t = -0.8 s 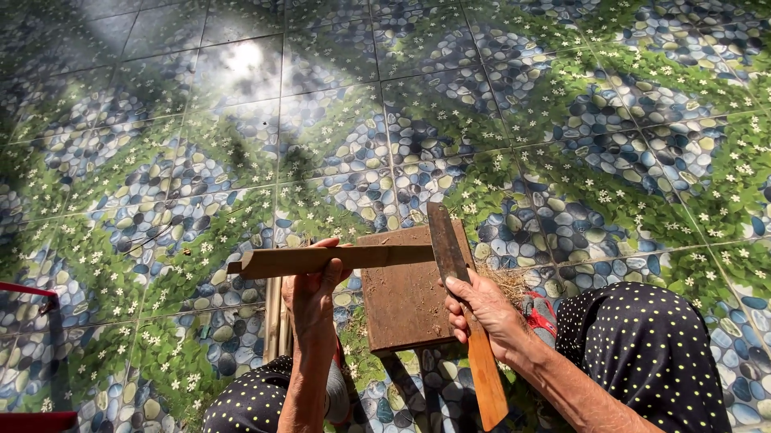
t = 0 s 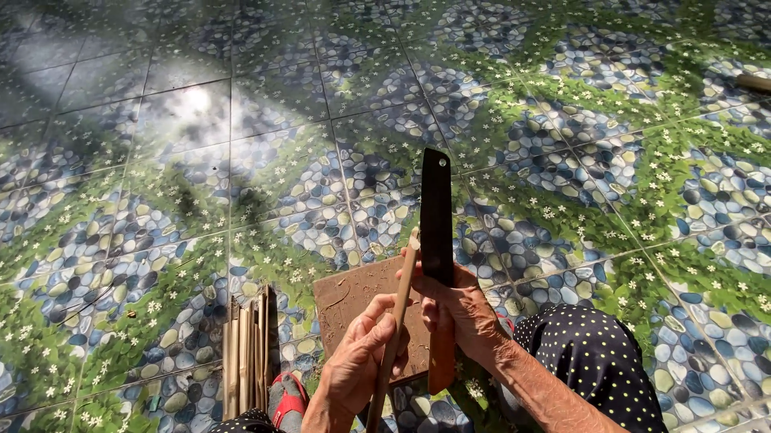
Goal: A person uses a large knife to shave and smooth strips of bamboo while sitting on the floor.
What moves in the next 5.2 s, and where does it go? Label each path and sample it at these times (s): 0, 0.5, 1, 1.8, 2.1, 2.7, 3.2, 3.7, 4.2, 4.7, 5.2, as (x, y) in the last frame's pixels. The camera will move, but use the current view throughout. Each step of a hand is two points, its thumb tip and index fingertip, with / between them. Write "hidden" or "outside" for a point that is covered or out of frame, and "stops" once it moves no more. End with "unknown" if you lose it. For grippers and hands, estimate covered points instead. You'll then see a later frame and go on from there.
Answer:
large knife with orange wooden handle: (438, 274) (451, 264) (514, 232) (475, 261) (448, 290) (423, 321) (432, 334) (422, 337) (414, 352) (415, 360) (413, 339)
split bamboo half-tube: (396, 327) (412, 328) (431, 320) (292, 305) (285, 327) (290, 344) (292, 347) (290, 355) (296, 347) (286, 338) (296, 343)
left hand: (392, 318)/(402, 303) (405, 312)/(429, 310) (383, 339)/(416, 335) (248, 310)/(269, 300) (267, 321)/(284, 312) (297, 334)/(302, 323) (299, 336)/(304, 325) (299, 344)/(300, 335) (305, 336)/(303, 330) (297, 323)/(295, 317) (308, 342)/(299, 328)
right hand: (414, 282)/(406, 268) (428, 261)/(438, 272) (502, 207)/(527, 221) (461, 234)/(457, 234) (429, 268)/(442, 259) (425, 336)/(404, 300) (426, 320)/(422, 320) (407, 312)/(415, 327) (395, 328)/(404, 346) (397, 340)/(396, 348) (397, 319)/(395, 324)

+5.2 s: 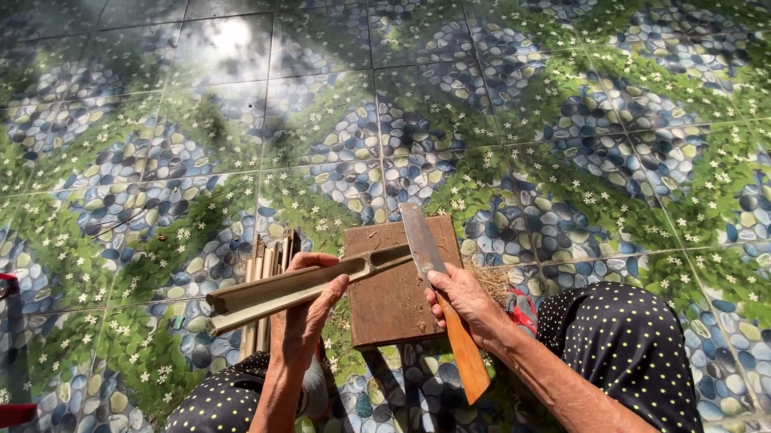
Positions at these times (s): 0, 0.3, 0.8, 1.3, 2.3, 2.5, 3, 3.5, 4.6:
large knife with orange wooden handle: (441, 295) (438, 299) (433, 298) (417, 294) (411, 313) (414, 307) (415, 305) (435, 300) (423, 310)
left hand: (344, 278)/(334, 265) (339, 276)/(333, 264) (328, 271)/(325, 260) (309, 284)/(310, 278) (309, 285)/(312, 271) (309, 284)/(311, 272) (311, 285)/(312, 271) (328, 282)/(320, 264) (338, 283)/(321, 265)
right hand: (428, 273)/(424, 278) (427, 283)/(425, 286) (419, 275)/(417, 288) (401, 274)/(406, 291) (394, 286)/(400, 305) (399, 281)/(404, 299) (399, 285)/(406, 304) (423, 274)/(426, 292) (413, 286)/(418, 306)

